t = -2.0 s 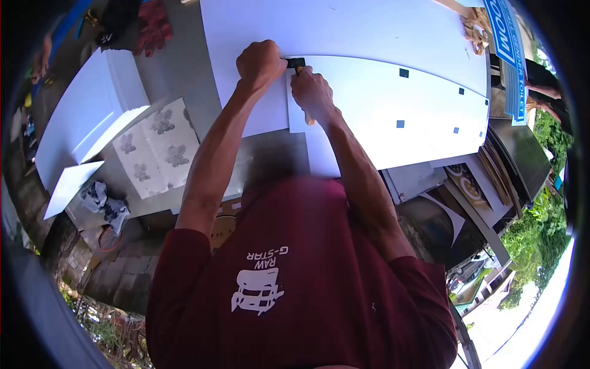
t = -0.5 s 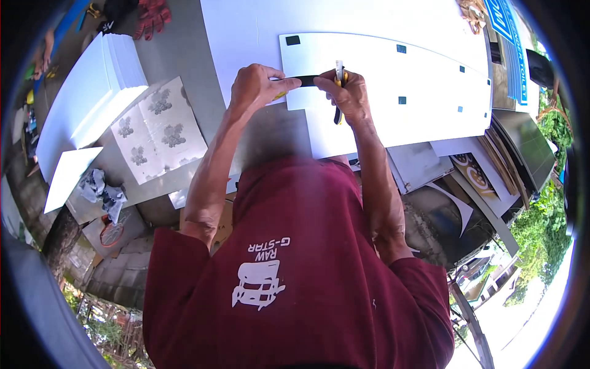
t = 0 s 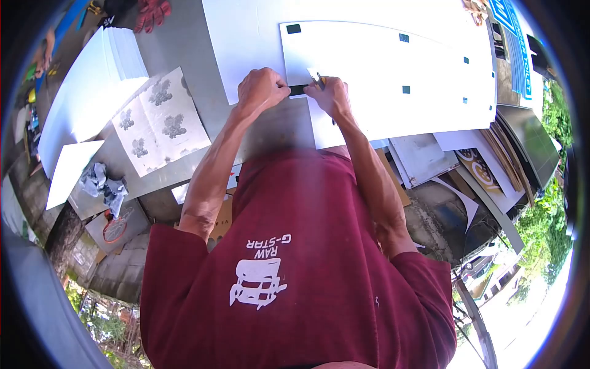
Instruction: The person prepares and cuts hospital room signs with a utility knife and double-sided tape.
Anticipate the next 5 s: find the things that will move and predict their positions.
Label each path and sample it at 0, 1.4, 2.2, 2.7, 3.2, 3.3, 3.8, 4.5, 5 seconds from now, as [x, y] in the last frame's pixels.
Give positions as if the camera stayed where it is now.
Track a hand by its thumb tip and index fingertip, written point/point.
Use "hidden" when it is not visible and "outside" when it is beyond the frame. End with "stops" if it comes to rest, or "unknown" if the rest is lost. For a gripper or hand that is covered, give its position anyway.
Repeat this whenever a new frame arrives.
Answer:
black and yellow utility knife: [324, 92] [323, 84] [324, 86] [317, 118] [310, 115] [310, 115] [317, 89] [357, 62] [376, 0]
roll of double-sided tape: hidden hidden hidden hidden hidden hidden [253, 84] [229, 36] [234, 37]
left hand: [287, 91]/[282, 88] [287, 92]/[283, 90] [288, 93]/[282, 89] [286, 86]/[278, 88] [287, 86]/[278, 88] [286, 86]/[278, 87] [268, 78]/[263, 75] [261, 49]/[238, 19] [280, 84]/[266, 73]
right hand: [306, 88]/[313, 91] [303, 90]/[322, 90] [303, 89]/[324, 84] [303, 103]/[312, 110] [299, 100]/[305, 112] [299, 103]/[304, 114] [299, 91]/[314, 96] [352, 67]/[356, 56] [378, 7]/outside

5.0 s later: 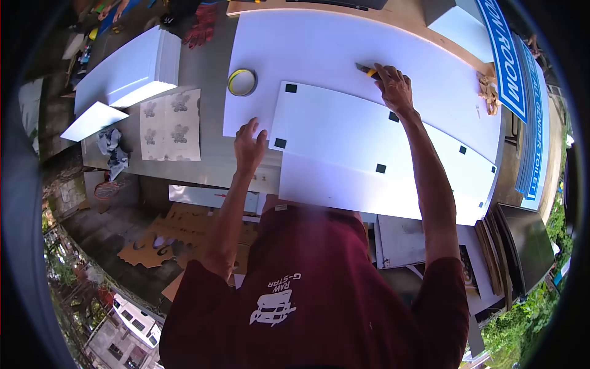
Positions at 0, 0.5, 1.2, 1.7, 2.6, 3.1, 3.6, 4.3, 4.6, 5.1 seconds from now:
blue Minor Surgical Room sign with white back: [395, 145] [411, 153] [421, 160] [463, 184] [563, 229] [552, 174] [539, 128] [535, 125] [540, 134] [538, 184]
left hand: [264, 133]/[256, 120] [280, 142]/[262, 133] [262, 144]/[262, 146] [242, 159]/[252, 152] [477, 215]/[475, 205] [501, 105]/[489, 99] [477, 155]/[473, 158] [477, 156]/[472, 158] [478, 156]/[474, 158] [506, 197]/[501, 198]
right hand: [377, 81]/[376, 64] [453, 189]/[458, 185] [415, 204]/[429, 185] [478, 206]/[481, 201] unknown

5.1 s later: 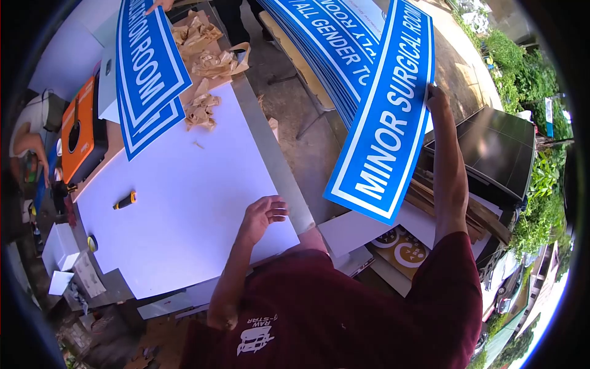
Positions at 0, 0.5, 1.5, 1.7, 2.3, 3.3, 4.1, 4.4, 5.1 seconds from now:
blue Minor Surgical Room sign with white back: [400, 97] [408, 96] [365, 110] [367, 113] [342, 43] [330, 30] stops
blue Consultation Room sign with white back: [143, 42] [143, 42] [143, 42] [143, 42] [143, 42] [127, 73] [130, 70] [156, 71] [176, 154]
left hand: [267, 200]/[280, 199] [362, 187]/[354, 158] [323, 100]/[327, 95] [320, 90]/[326, 88] [362, 122]/[343, 111] [121, 159]/[119, 164] [135, 197]/[136, 189] [163, 216]/[167, 211] [125, 196]/[138, 186]
right hand: [428, 82]/[424, 90] [430, 127]/[431, 121] [415, 122]/[410, 123] [414, 128]/[408, 133] [370, 41]/[369, 45] [261, 57]/[259, 60] [185, 92]/[173, 98] [184, 106]/[193, 99] [281, 193]/[281, 188]

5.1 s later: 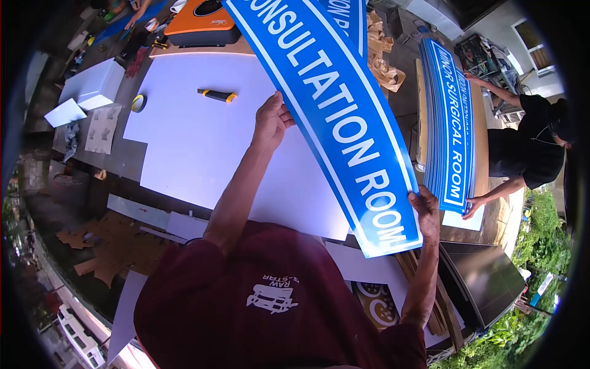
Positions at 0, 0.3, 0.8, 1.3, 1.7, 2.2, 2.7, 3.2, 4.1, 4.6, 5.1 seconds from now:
roll of double-sided tape: [138, 103] [138, 103] [138, 103] [138, 103] [138, 103] [138, 103] [138, 103] [143, 102] [236, 150] [336, 169] [345, 171]
blue Consultation Room sign with white back: [330, 103] [291, 144] [247, 144] [232, 156] [250, 154] [246, 156] [249, 173] stops
left hand: [279, 91]/[292, 95] [235, 150]/[248, 145] [208, 161]/[214, 158] [154, 147]/[177, 142] [192, 154]/[201, 156] [190, 157]/[196, 172] [144, 108]/[138, 104] [142, 112]/[139, 108] [245, 153]/[247, 153] [347, 173]/[340, 170] [351, 173]/[343, 169]
right hand: [409, 193]/[406, 190] [386, 195]/[387, 193] [302, 191]/[301, 173] [264, 199]/[254, 185] [287, 199]/[272, 180] [279, 199]/[270, 179] [218, 140]/[215, 134] [179, 94]/[182, 83] [265, 160]/[270, 162] [363, 181]/[365, 182] [365, 179]/[370, 179]

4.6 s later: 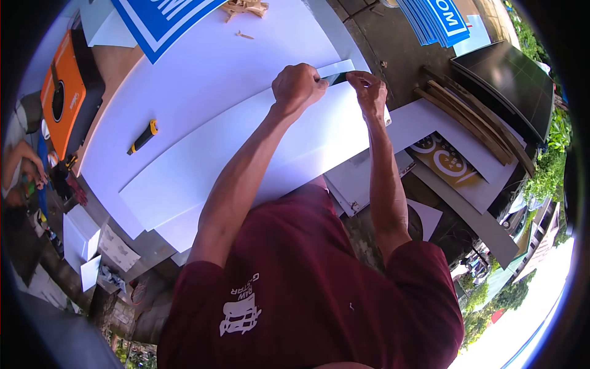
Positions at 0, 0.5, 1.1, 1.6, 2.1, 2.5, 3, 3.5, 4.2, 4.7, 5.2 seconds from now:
black and yellow utility knife: [144, 137] [144, 137] [144, 137] [144, 137] [144, 137] [144, 137] [150, 143] [348, 83] [342, 99] [360, 121] [364, 146]
roll of double-sided tape: [312, 89] [322, 78] [321, 77] [320, 80] [295, 94] [299, 91] [304, 88] [309, 86] [304, 87] [293, 119] [319, 153]
left hand: [326, 84]/[316, 85] [329, 75]/[318, 78] [329, 75]/[318, 77] [328, 78]/[317, 80] [311, 82]/[310, 81] [318, 82]/[318, 85] [314, 85]/[315, 85] [308, 84]/[306, 81] [309, 80]/[304, 86] [313, 114]/[306, 118] [335, 146]/[325, 156]
right hand: [350, 75]/[352, 73] [350, 68]/[354, 63] [347, 67]/[357, 63] [338, 73]/[351, 66] [326, 70]/[352, 65] [154, 140]/[149, 132] [149, 153]/[144, 147] [340, 87]/[348, 85] [335, 98]/[345, 100] [346, 112]/[344, 114] [349, 143]/[349, 142]

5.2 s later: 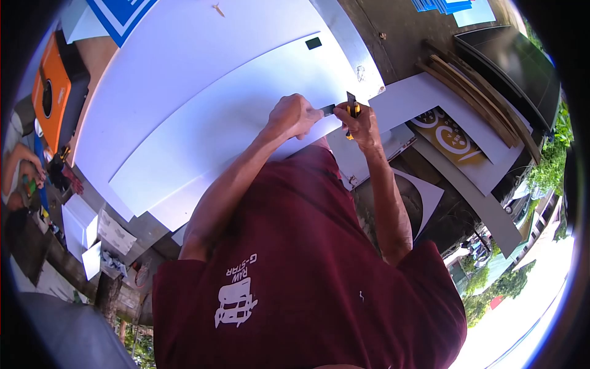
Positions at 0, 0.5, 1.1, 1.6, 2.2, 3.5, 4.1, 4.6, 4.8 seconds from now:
black and yellow utility knife: [353, 113] [357, 98] [351, 92] [357, 96] [361, 98] [361, 111] [305, 123] [252, 176] [259, 175]
roll of double-sided tape: [302, 121] [308, 115] [308, 115] [307, 115] [306, 112] [287, 105] [221, 149] [210, 178] [213, 187]
left hand: [319, 113]/[309, 124] [324, 102]/[317, 111] [320, 103]/[317, 108] [317, 109]/[316, 103] [325, 100]/[315, 105] [311, 87]/[304, 90] [235, 143]/[236, 136] [224, 178]/[226, 169] [221, 175]/[219, 161]
right hand: [336, 110]/[336, 110] [341, 99]/[346, 98] [337, 98]/[352, 95] [334, 99]/[356, 96] [343, 87]/[361, 94] [350, 106]/[358, 108] [278, 117]/[282, 113] [227, 176]/[233, 170] [239, 176]/[244, 175]

